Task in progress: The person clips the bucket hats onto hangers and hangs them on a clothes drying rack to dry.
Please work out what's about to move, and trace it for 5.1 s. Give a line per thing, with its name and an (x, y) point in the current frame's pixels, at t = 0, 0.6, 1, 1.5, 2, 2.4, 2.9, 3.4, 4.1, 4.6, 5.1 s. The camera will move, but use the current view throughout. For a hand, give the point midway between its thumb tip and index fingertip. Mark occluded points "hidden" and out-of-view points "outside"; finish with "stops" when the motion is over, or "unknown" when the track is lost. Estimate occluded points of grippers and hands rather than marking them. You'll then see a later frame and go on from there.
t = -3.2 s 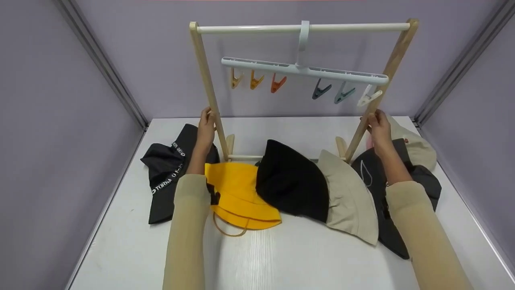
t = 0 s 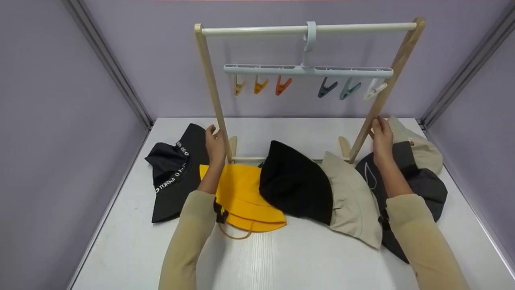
plain black bucket hat: (295, 184) (295, 184) (295, 184) (296, 184) (296, 184) (296, 183) (300, 172) (308, 166) (319, 158) (323, 154) (323, 151)
left hand: (217, 127) (254, 175) (261, 184) (266, 188) (270, 188) (271, 184) (273, 167) (281, 147) (294, 133) (302, 125) (306, 120)
right hand: (376, 118) (343, 165) (330, 176) (323, 177) (320, 178) (317, 175) (323, 169) (330, 164) (338, 160) stops

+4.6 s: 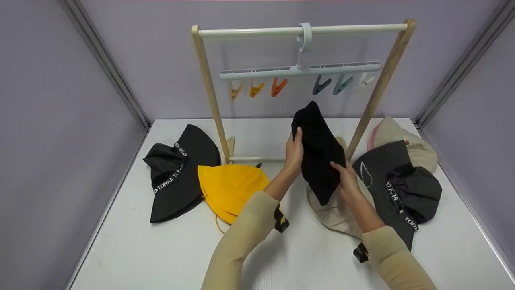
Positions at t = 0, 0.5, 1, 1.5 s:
right hand: (333, 158) (332, 158) (352, 116) (361, 91)

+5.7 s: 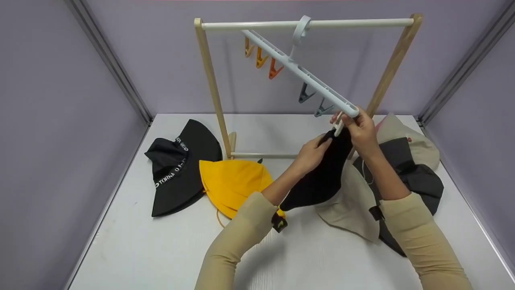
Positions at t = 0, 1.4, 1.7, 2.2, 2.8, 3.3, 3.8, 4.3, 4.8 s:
light blue hanger with colored clips: (290, 64) (293, 58) (298, 55) stops
plain black bucket hat: (322, 176) (328, 175) (330, 174) (327, 167) (334, 156) (350, 139) (348, 142) (349, 142) (343, 137)
left hand: (331, 135) (328, 139) (326, 150) (330, 162) (330, 170) (317, 176) (312, 182) stops
right hand: (339, 113) (333, 121) (329, 123) (322, 150) (347, 147) (369, 132) (365, 134) (361, 145) (337, 194)

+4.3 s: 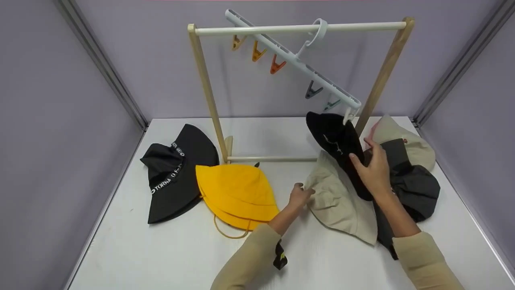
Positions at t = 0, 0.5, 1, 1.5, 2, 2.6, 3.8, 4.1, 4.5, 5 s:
plain beige bucket hat: (341, 199) (340, 195) (342, 198) (346, 200) (350, 196) (344, 184) (330, 176) (330, 178) (326, 175) (314, 164)
left hand: (306, 187) (307, 186) (311, 181) (316, 183) (319, 170) (325, 175) (306, 168) (307, 168) (307, 175) (313, 189)
right hand: (357, 147) (335, 197) (322, 217) (338, 210) (348, 201) (352, 184) (347, 172) (351, 161) (343, 159) (319, 154)

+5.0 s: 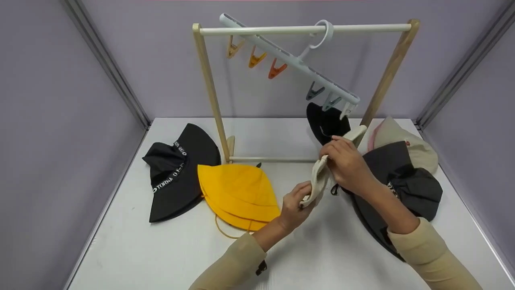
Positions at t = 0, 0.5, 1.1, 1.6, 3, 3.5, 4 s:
plain beige bucket hat: (323, 167) (314, 160) (308, 154) (305, 152) (317, 165) stops
left hand: (315, 190) (318, 184) (324, 171) (322, 157) (312, 139) stops
right hand: (322, 155) (306, 154) (312, 137) (309, 130) (334, 102) stops

